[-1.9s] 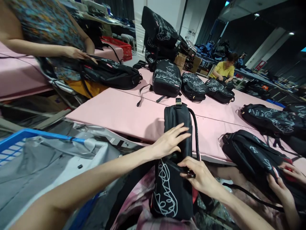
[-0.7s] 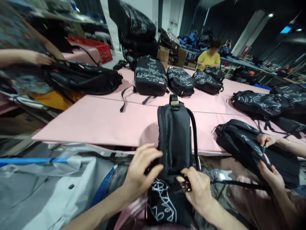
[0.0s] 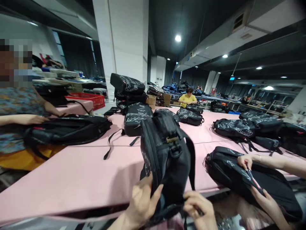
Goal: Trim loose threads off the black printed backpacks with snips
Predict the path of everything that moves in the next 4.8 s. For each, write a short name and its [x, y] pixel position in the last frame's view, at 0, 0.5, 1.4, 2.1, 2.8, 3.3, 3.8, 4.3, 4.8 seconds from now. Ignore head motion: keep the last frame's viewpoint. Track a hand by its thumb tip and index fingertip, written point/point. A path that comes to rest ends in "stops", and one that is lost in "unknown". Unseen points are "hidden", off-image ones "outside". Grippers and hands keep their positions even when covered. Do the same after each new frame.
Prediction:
black printed backpack: [165, 165] [166, 163] [150, 169] [152, 168] [149, 173] [151, 173] [142, 178] [145, 174] [146, 177]
small thread snips: [187, 184] [195, 154] [195, 135] [182, 132] hidden hidden [177, 113] [188, 153] [191, 153]
left hand: [155, 188]/[159, 180] [162, 185]/[162, 172] [119, 151]/[122, 147] [168, 149]/[165, 139] [163, 168]/[158, 153] [162, 191]/[150, 174] [162, 143]/[146, 147] [148, 133]/[153, 136] [138, 152]/[142, 154]

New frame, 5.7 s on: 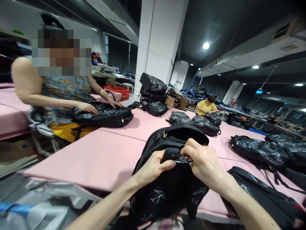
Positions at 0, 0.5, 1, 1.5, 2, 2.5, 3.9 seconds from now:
black printed backpack: [172, 179] [170, 181] [173, 188] [173, 195] [172, 195] [173, 194] [157, 224]
small thread snips: [183, 160] [194, 163] [192, 157] [192, 162] [189, 159] [187, 158] hidden
left hand: [177, 163]/[180, 155] [169, 159]/[162, 153] [175, 153]/[176, 155] [173, 149]/[172, 153] [172, 149]/[174, 156] [170, 153]/[169, 160] [161, 175]/[164, 182]
right hand: [193, 156]/[183, 157] [184, 159]/[182, 162] [184, 156]/[184, 167] [185, 161]/[183, 171] [193, 162]/[192, 157] [191, 161]/[189, 157] [184, 185]/[182, 186]

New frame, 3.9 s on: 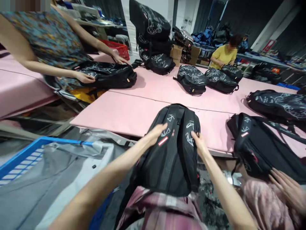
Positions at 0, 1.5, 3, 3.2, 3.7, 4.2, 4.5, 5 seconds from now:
black printed backpack: [170, 152] [177, 134] [177, 142] [178, 142] [177, 142] [176, 142] [177, 143] [172, 145]
small thread snips: hidden hidden [207, 141] [207, 140] [210, 140] [208, 141] [213, 139] [200, 150]
left hand: [170, 122]/[174, 128] [201, 109]/[195, 110] [205, 130]/[199, 129] [205, 130]/[199, 128] [206, 130]/[200, 128] [204, 131]/[199, 129] [206, 131]/[201, 130] [188, 140]/[186, 139]
right hand: [192, 130]/[191, 131] [206, 120]/[198, 124] [208, 141]/[207, 140] [208, 141]/[206, 140] [209, 140]/[208, 139] [207, 141]/[206, 140] [210, 140]/[209, 138] [194, 151]/[196, 147]

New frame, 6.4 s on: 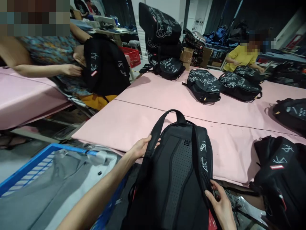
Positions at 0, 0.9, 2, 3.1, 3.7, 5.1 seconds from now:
black printed backpack: [176, 176] [175, 178] [174, 172] [183, 168] [177, 182] [176, 182]
small thread snips: [215, 192] [216, 193] [195, 150] [198, 187] [199, 158] hidden
left hand: [154, 136]/[159, 139] [152, 135]/[158, 135] [177, 158]/[187, 154] unknown
right hand: [208, 191]/[211, 182] [209, 190]/[212, 181] [195, 146]/[191, 143] [199, 177]/[198, 176] [196, 162]/[196, 155] [191, 148]/[192, 152]

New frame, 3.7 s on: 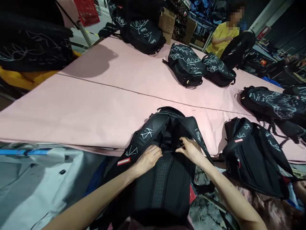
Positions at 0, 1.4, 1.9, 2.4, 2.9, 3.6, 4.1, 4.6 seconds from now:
small thread snips: [181, 144] hidden hidden [171, 142] [179, 154] [178, 152] [185, 137] hidden
left hand: [161, 155]/[162, 156] [167, 145]/[168, 145] [164, 139]/[164, 141] [165, 137]/[165, 141] [169, 142]/[169, 144] [174, 140]/[171, 143] [168, 138]/[171, 137] [166, 138]/[168, 134]
right hand: [178, 147]/[178, 141] [174, 135]/[174, 139] [173, 143]/[174, 142] [170, 142]/[172, 143] [182, 152]/[178, 153] [182, 150]/[178, 151] [184, 141]/[184, 134] [176, 137]/[175, 137]

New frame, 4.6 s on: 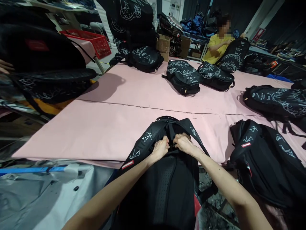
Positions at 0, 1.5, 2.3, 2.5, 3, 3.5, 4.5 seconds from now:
black printed backpack: [162, 176] [174, 174] [181, 176] [179, 176] [181, 171] [173, 172] [174, 179]
small thread snips: hidden [227, 229] outside outside [224, 206] [215, 208] [196, 177]
left hand: [166, 147]/[168, 143] [142, 226]/[149, 205] outside/[160, 206] outside/[159, 212] [166, 187]/[163, 179] unknown
right hand: [176, 145]/[175, 145] [217, 221]/[212, 215] outside outside [220, 202]/[220, 195] [213, 203]/[210, 198] [200, 180]/[196, 175]

